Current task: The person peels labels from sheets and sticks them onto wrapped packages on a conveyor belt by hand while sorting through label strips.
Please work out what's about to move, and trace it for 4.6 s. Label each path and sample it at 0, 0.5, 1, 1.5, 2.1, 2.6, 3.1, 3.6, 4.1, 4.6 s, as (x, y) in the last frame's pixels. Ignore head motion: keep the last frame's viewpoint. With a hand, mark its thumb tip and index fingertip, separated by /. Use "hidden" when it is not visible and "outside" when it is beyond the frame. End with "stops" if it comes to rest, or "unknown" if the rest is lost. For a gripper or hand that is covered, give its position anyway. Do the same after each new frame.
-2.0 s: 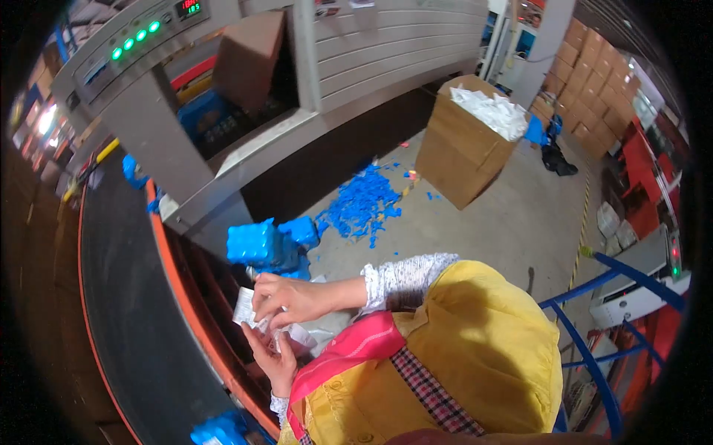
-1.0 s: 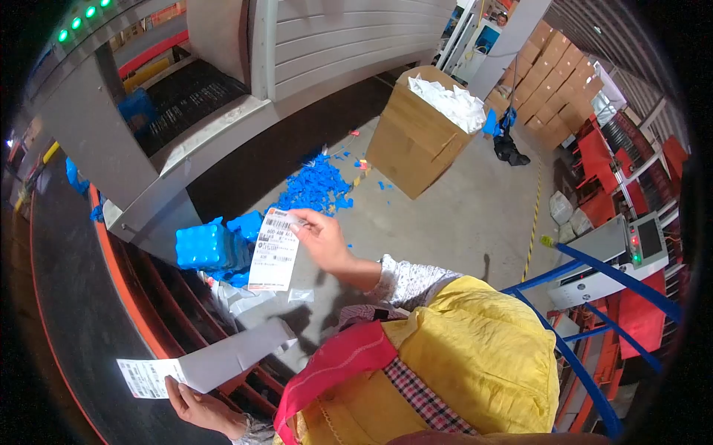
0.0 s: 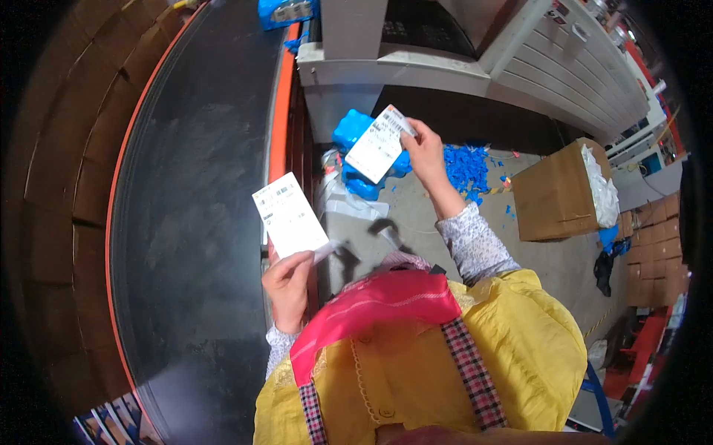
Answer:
strip of white shipping labels on backing paper: (293, 220) (267, 244) (246, 238) (243, 196) (245, 205) (267, 165) (266, 126) (233, 102) (219, 98) (226, 109)
white shipping label: (380, 144) (353, 139) (318, 128) (263, 74) (227, 103) (241, 81) (241, 81) (241, 81) hidden hidden
blue shrink-wrapped pack of cans: hidden hidden outside outside outside outside outside (295, 6) (315, 340) (315, 340)
left hand: (307, 258)/(307, 252) (288, 281)/(287, 272) (262, 272)/(260, 264) (265, 227)/(266, 221) (271, 230)/(264, 225) (283, 194)/(255, 181) (273, 150)/(269, 140) (240, 109)/(233, 112) (222, 105)/(215, 104) (236, 115)/(211, 103)
right hand: (403, 134)/(404, 122) (377, 131)/(375, 118) (328, 113)/(330, 101) (267, 61)/(268, 51) (221, 118)/(222, 91) (289, 183)/(280, 176) (288, 61)/(286, 61) outside/(323, 1) (229, 31)/(234, 26) (240, 101)/(231, 101)

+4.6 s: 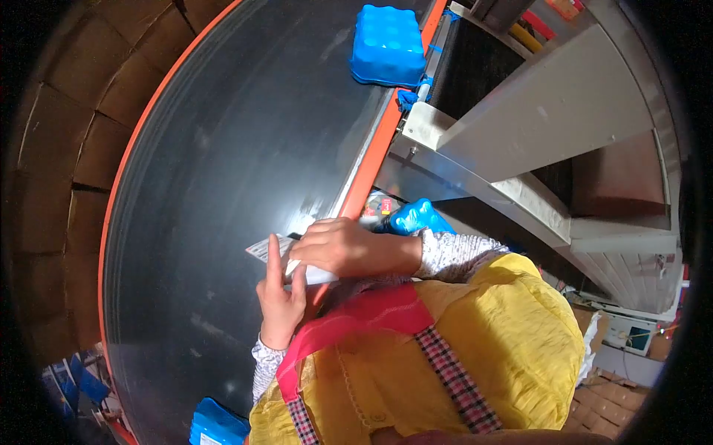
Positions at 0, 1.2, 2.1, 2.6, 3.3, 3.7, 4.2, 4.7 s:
strip of white shipping labels on backing paper: (292, 260) (284, 371) (283, 409) (333, 414) (459, 432) (466, 396) (448, 363) (442, 346)
white shipping label: hidden (407, 90) outside stops
left hand: (302, 265)/(273, 231) (280, 374)/(270, 356) (273, 424)/(245, 408) (249, 408)/(220, 393) (443, 441)/(442, 435) (463, 390)/(467, 374) (406, 335)/(447, 318) (402, 312)/(438, 293)
right hand: (314, 263)/(303, 255) (375, 47)/(383, 50) (312, 391)/(294, 399) (397, 422)/(393, 414) (464, 431)/(461, 423) (466, 410)/(461, 401) (454, 377)/(449, 370) (450, 363)/(445, 356)

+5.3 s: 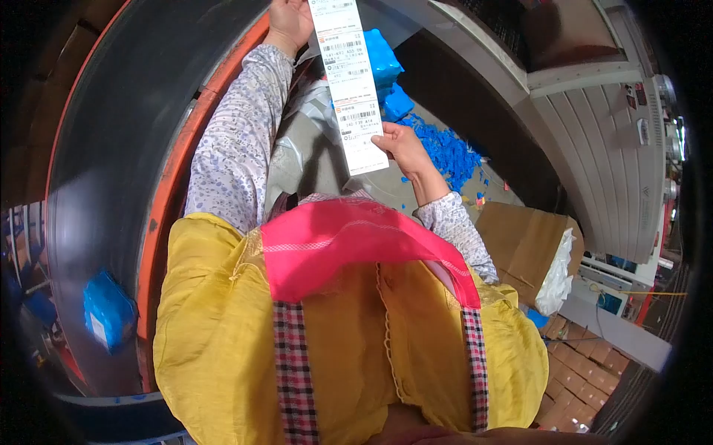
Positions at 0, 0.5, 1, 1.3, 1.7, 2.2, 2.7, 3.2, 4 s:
strip of white shipping labels on backing paper: (350, 87) (352, 93) (348, 105) (363, 129) (367, 99) (359, 114) (354, 124) (347, 170) (317, 171)
left hand: outside (294, 11)/(322, 12) (331, 66)/(327, 25) (341, 69)/(343, 42) (362, 75)/(359, 33) (348, 76)/(317, 19) (333, 74)/(300, 41) (345, 162)/(318, 103) (314, 153)/(289, 90)
right hand: (372, 138)/(365, 130) (372, 150)/(365, 140) (367, 172)/(360, 162) (374, 168)/(369, 161) (380, 171)/(375, 163) (376, 180)/(370, 173) (375, 178)/(369, 168) (357, 173)/(353, 164) (339, 149)/(351, 117)

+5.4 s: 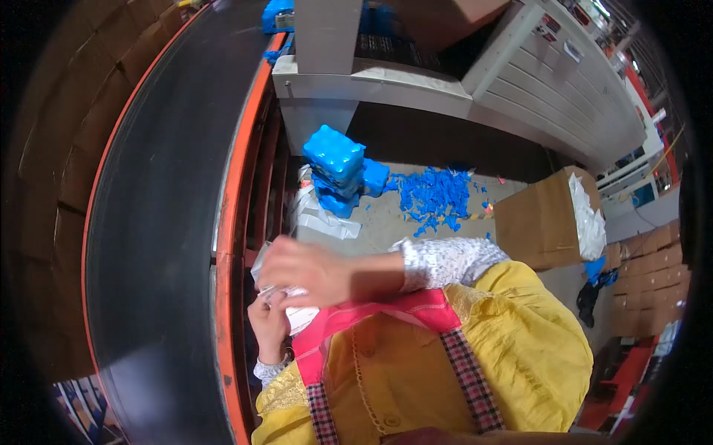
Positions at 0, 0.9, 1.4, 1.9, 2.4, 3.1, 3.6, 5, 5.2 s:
strip of white shipping labels on backing paper: (290, 298) (228, 262) (223, 288) (211, 280) (208, 213) (210, 217) (205, 242) (185, 204) (191, 196)
white shipping label: hidden (307, 205) (276, 192) (208, 173) (177, 57) (105, 269) stops
white shipping label: hidden hidden hidden hidden hidden hidden hidden (217, 57) (211, 71)
left hand: (282, 291)/(285, 286) (193, 273)/(187, 260) (213, 288)/(198, 264) (203, 281)/(193, 264) (204, 219)/(197, 209) (205, 226)/(195, 218) (201, 242)/(202, 237) (170, 206)/(159, 207) (180, 196)/(164, 197)
right hand: (285, 309)/(268, 294) (362, 174)/(358, 172) (342, 156)/(344, 149) (288, 147)/(293, 140) (221, 69)/(225, 60) (173, 181)/(168, 168) (201, 224)/(195, 222) (223, 53)/(229, 41) (214, 67)/(215, 47)

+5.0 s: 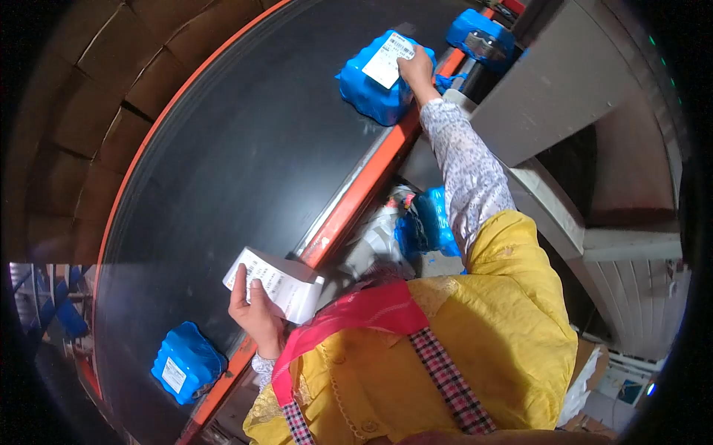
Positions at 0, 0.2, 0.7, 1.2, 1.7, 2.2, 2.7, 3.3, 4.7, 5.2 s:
strip of white shipping labels on backing paper: (275, 285) (287, 284) (302, 296) (291, 290) (202, 278) (219, 164) (198, 140) (172, 154) (362, 286) (449, 388)
white shipping label: (389, 60) (373, 73) (318, 143) (318, 143) hidden hidden hidden hidden hidden hidden
white shipping label: hidden hidden hidden hidden (423, 48) (477, 43) (315, 29) (393, 41) (381, 73) (381, 73)
blue shrink-wrapped pack of cans: (481, 37) (481, 37) (481, 37) (481, 37) (481, 37) (466, 27) (376, 87) stops
left hand: (256, 281)/(241, 264) (273, 279)/(251, 260) (295, 291)/(261, 258) (267, 289)/(270, 286) (167, 292)/(151, 281) (186, 158)/(175, 161) (171, 146)/(168, 142) (150, 161)/(127, 161) (358, 280)/(367, 238) (445, 375)/(453, 365)
right hand: (400, 60)/(413, 48) (379, 71)/(393, 46) (299, 278)/(281, 257) (320, 284)/(314, 277) (443, 47)/(439, 44) (499, 32)/(492, 35) (318, 25)/(316, 9) (395, 28)/(400, 23) (356, 299)/(363, 254) (460, 404)/(467, 402)

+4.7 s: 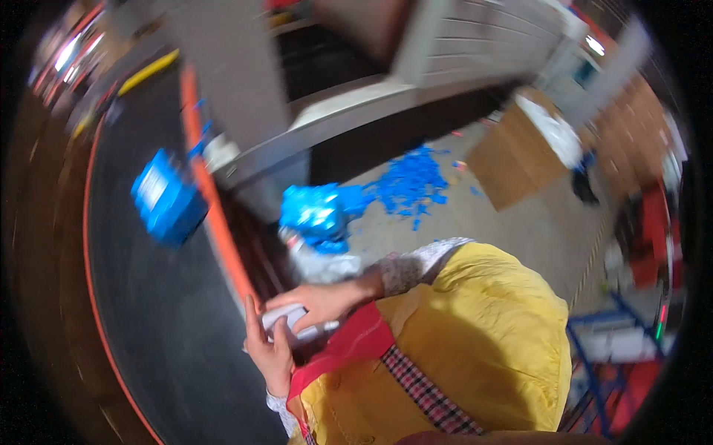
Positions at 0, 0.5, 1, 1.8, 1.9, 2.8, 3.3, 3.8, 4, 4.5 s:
strip of white shipping labels on backing paper: (290, 323) (456, 271) (573, 211) (564, 98) hidden hidden hidden hidden hidden hidden
left hand: (282, 324)/(250, 301) (444, 270)/(438, 258) (568, 200)/(568, 202) (566, 102)/(563, 102) (561, 102)/(557, 99) (647, 147)/(648, 148) (652, 158)/(652, 159) (649, 151)/(651, 155) (649, 150)/(650, 154) (646, 145)/(646, 146)
right hand: (300, 332)/(266, 309) (478, 266)/(475, 260) (572, 218)/(573, 212) (596, 190)/(596, 187) (602, 202)/(601, 198) (615, 223)/(613, 225) (630, 192)/(629, 193) (625, 195)/(625, 197) (625, 185)/(625, 186) (622, 150)/(621, 150)

